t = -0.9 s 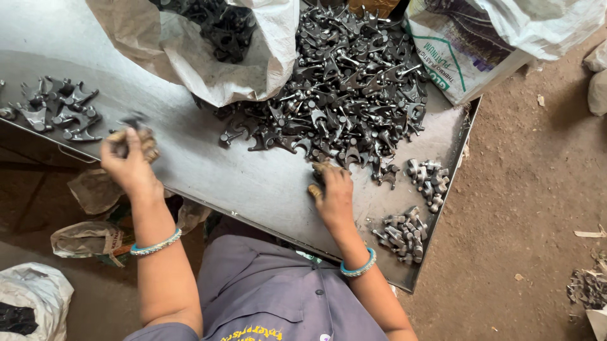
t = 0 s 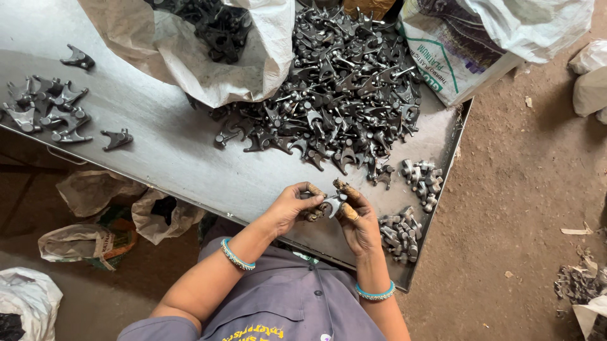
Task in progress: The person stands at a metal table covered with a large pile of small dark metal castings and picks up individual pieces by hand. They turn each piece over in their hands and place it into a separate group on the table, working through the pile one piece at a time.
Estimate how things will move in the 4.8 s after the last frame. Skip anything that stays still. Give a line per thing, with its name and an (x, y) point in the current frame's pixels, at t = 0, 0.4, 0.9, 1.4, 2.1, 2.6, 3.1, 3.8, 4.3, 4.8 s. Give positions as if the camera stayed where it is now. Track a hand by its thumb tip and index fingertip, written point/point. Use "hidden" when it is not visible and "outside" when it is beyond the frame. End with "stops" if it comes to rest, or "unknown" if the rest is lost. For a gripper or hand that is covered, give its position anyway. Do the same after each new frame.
shiny metal fork casting: (226, 136) (226, 136) (226, 136) (224, 137) (281, 148) stops
dark metal fork casting: hidden hidden hidden hidden (311, 191) (335, 197) (368, 195) (340, 207) (338, 212) (295, 197)
dark metal fork casting: hidden hidden hidden hidden (311, 207) (329, 215) (336, 214) stops
dark metal fork casting: hidden hidden hidden hidden (285, 176) (300, 181) (299, 188) (313, 201) (310, 202) (318, 198)
left hand: (319, 196)/(318, 197) (320, 191)/(320, 197) (311, 183)/(315, 192) (238, 142)/(218, 124) (288, 186)/(286, 160) (309, 192)/(304, 174) (319, 196)/(315, 189) (330, 212)/(328, 201) (329, 210)/(324, 205) (313, 207)/(307, 199)
right hand: (346, 207)/(347, 188) (346, 200)/(341, 193) (336, 202)/(337, 195) (261, 169)/(263, 136) (311, 217)/(308, 202) (333, 210)/(337, 193) (368, 201)/(380, 189) (356, 211)/(358, 191) (347, 221)/(351, 204) (344, 216)/(353, 198)

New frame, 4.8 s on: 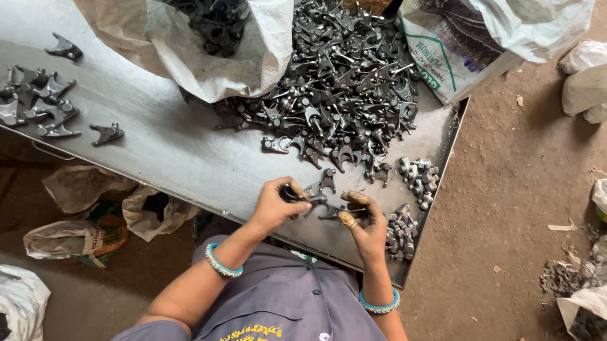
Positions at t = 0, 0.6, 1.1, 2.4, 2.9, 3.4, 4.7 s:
dark metal fork casting: (327, 179) (327, 179) (327, 179) (327, 179) (327, 179) (330, 181) (284, 177)
dark metal fork casting: (292, 194) (102, 117) (79, 123) stops
dark metal fork casting: (332, 212) (344, 210) (340, 203) (99, 112) stops
dark metal fork casting: (317, 198) (317, 198) hidden (330, 200) (300, 198) (122, 131) (122, 131)
left hand: (310, 204)/(303, 196) (136, 131)/(124, 138) (335, 209)/(334, 196) (310, 200)/(306, 198) (295, 192)/(291, 193) (174, 139)/(173, 134) (292, 158)/(294, 162)
right hand: (341, 214)/(349, 195) (340, 215)/(350, 204) (355, 204)/(348, 198) (341, 207)/(345, 185) (322, 205)/(330, 188) (315, 185)/(328, 169) (305, 177)/(311, 160)

